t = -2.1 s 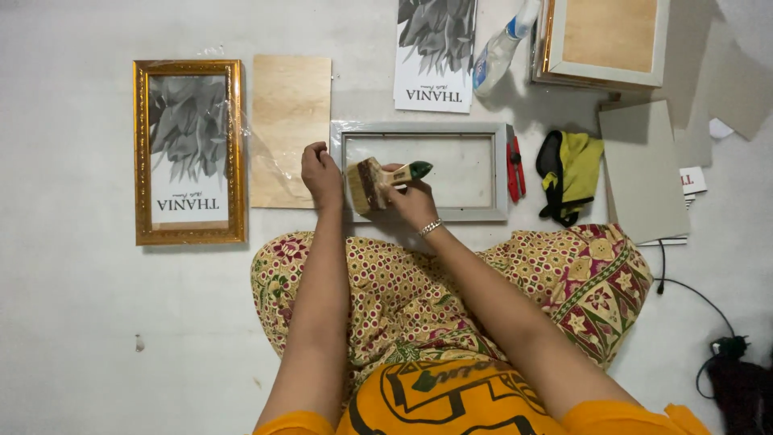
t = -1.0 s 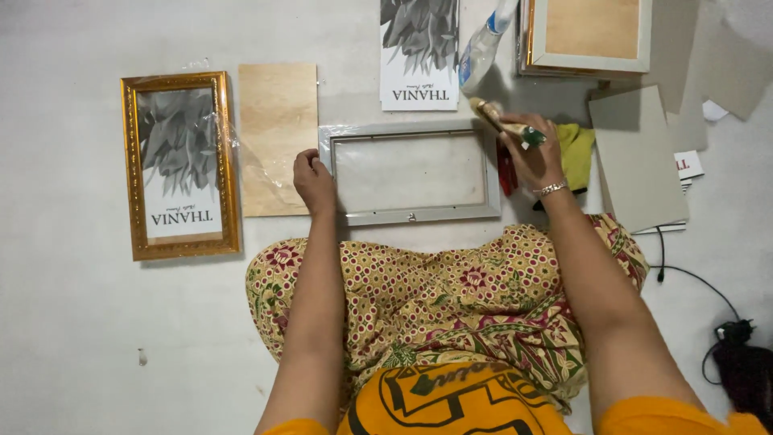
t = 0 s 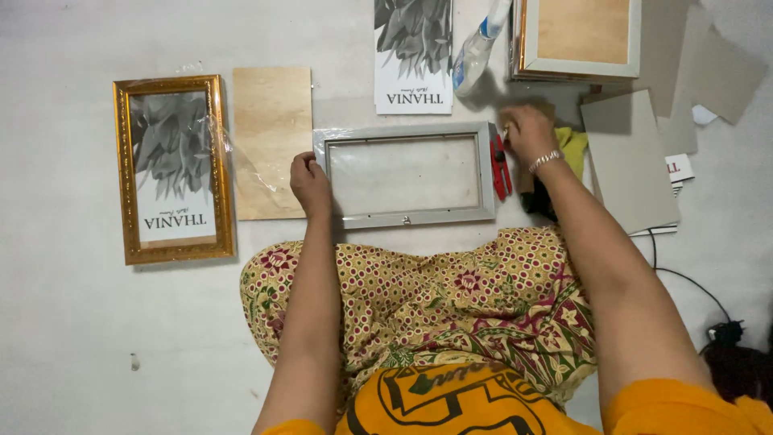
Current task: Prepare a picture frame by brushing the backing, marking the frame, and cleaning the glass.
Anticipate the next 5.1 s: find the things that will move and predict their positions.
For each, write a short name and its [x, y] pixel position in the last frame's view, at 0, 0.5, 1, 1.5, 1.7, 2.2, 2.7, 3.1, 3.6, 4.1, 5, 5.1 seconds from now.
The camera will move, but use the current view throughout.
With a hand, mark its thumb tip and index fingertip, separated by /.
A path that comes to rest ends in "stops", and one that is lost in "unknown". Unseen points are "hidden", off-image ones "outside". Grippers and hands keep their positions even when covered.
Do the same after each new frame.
clear spray bottle: [473, 57] [474, 55] [501, 147] [526, 188] [492, 191] [539, 196] [502, 103] [498, 74] stops
yellow and black cloth: [568, 160] [568, 160] [568, 160] [568, 160] [568, 160] [568, 160] [568, 160] [568, 160] [568, 160] [558, 167] [380, 204] [394, 203]
right hand: [511, 128]/[507, 114] [476, 24]/[498, 13] [478, 104]/[483, 105] [456, 178]/[476, 174] [425, 178]/[448, 180] [464, 177]/[484, 171] [507, 66]/[527, 41] [507, 47]/[536, 18] [544, 144]/[545, 141] [573, 158]/[581, 141] [378, 196]/[368, 190] [395, 191]/[388, 189]

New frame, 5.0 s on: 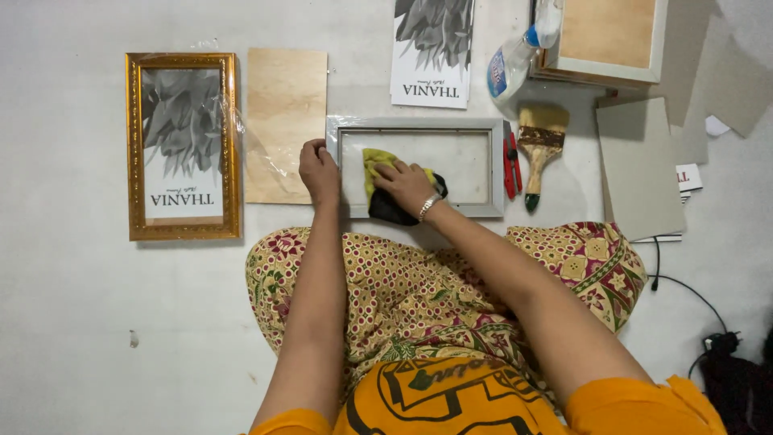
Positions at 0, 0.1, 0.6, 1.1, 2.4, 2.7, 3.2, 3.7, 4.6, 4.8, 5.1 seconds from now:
yellow and black cloth: [396, 187] [413, 186] [440, 179] [437, 177] [382, 183] [438, 189] [440, 187] [399, 183] [371, 162] [388, 160] [467, 163]
right hand: [382, 183]/[373, 177] [400, 179]/[393, 177] [410, 224]/[413, 183] [426, 169]/[427, 165] [359, 193]/[353, 182] [429, 190]/[422, 186] [429, 184]/[423, 178] [390, 185]/[383, 176] [360, 166]/[352, 153] [380, 166]/[371, 152] [464, 168]/[454, 152]

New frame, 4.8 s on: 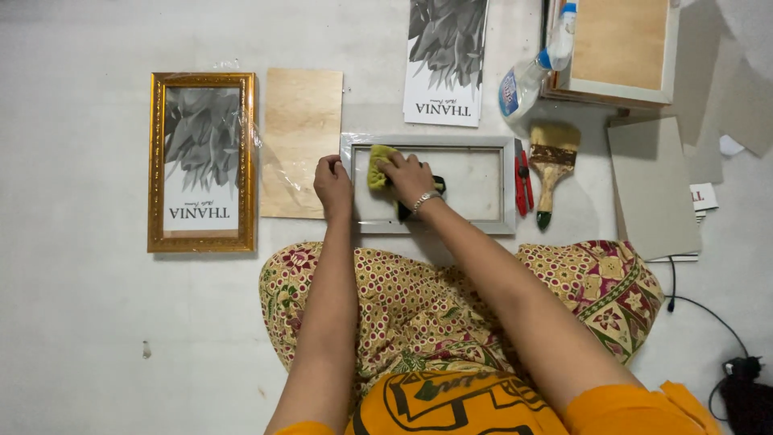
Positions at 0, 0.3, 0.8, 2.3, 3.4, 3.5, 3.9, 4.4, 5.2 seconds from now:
yellow and black cloth: [395, 176] [472, 180] [404, 181] [454, 179] [482, 179] [466, 185] [385, 183] [408, 184] [382, 181]
right hand: [388, 182]/[379, 168] [471, 184]/[461, 169] [402, 188]/[392, 171] [445, 182]/[451, 158] [479, 184]/[488, 162] [465, 190]/[473, 166] [386, 191]/[376, 164] [414, 193]/[396, 172] [382, 196]/[371, 167]

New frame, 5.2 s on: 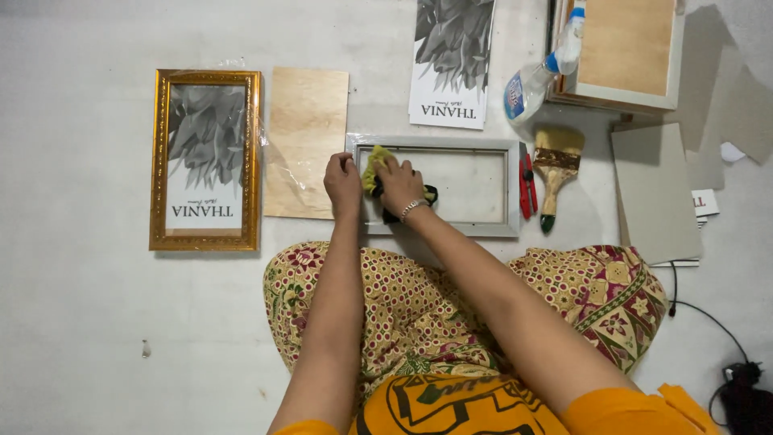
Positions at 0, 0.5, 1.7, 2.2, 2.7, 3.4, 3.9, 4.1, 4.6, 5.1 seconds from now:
yellow and black cloth: [388, 180] [459, 191] [489, 202] [407, 202] [428, 205] [422, 206] [402, 207] [447, 209] [482, 208] [388, 204]
left hand: [351, 163]/[352, 158] [351, 163]/[352, 158] [356, 172]/[346, 165] [350, 177]/[344, 164] stops
right hand: [388, 195]/[377, 166] [461, 197]/[446, 180] [491, 201]/[474, 189] [412, 207]/[398, 193] [437, 204]/[415, 198] [426, 206]/[407, 197] [402, 211]/[392, 207] [452, 211]/[434, 207] [489, 208]/[470, 200] [387, 219]/[377, 204]

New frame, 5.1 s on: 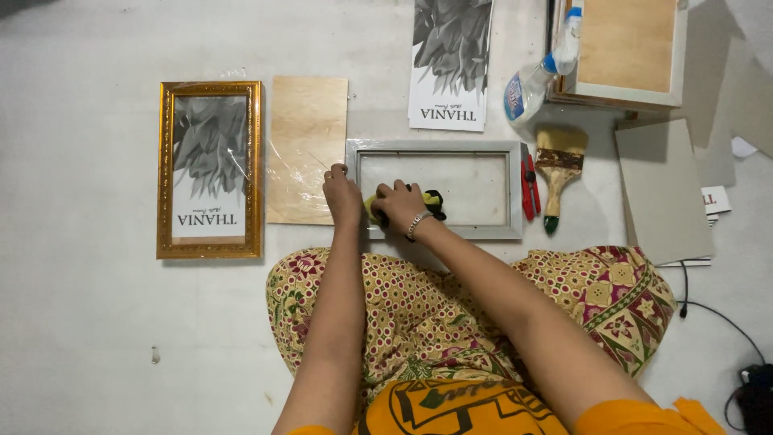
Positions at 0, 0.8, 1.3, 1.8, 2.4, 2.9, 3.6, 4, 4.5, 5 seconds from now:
yellow and black cloth: [393, 208] [497, 210] [387, 211] [454, 211] [439, 206] [401, 200] [451, 194] [383, 188] [457, 188] [459, 187]
right hand: [392, 222]/[381, 208] [503, 207]/[483, 205] [392, 217]/[374, 207] [462, 207]/[443, 202] [442, 205]/[426, 196] [407, 211]/[391, 191] [450, 199]/[444, 179] [383, 204]/[368, 178] [461, 195]/[448, 174] [455, 195]/[457, 171]

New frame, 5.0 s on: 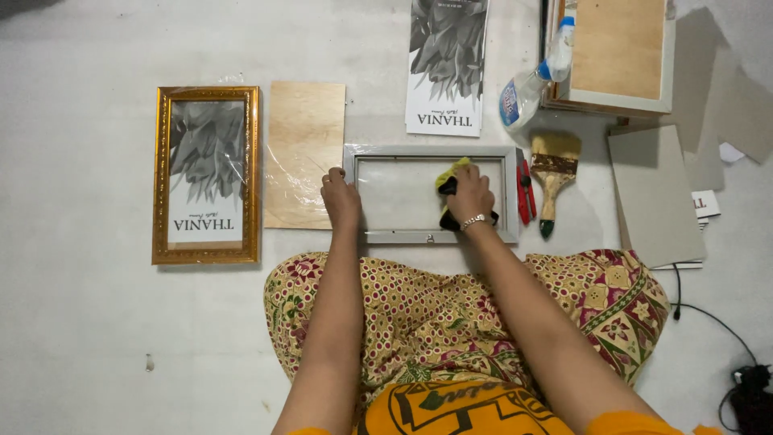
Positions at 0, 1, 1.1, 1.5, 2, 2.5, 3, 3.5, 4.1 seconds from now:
yellow and black cloth: [458, 190] [401, 189] [419, 189] [496, 188] [467, 189] [401, 186] [378, 190] [379, 183] [500, 190]
right hand: [454, 198]/[455, 174] [407, 199]/[386, 175] [423, 199]/[404, 174] [493, 190]/[488, 169] [462, 194]/[470, 170] [398, 196]/[397, 166] [374, 205]/[360, 180] [376, 184]/[362, 171] [498, 191]/[498, 172]

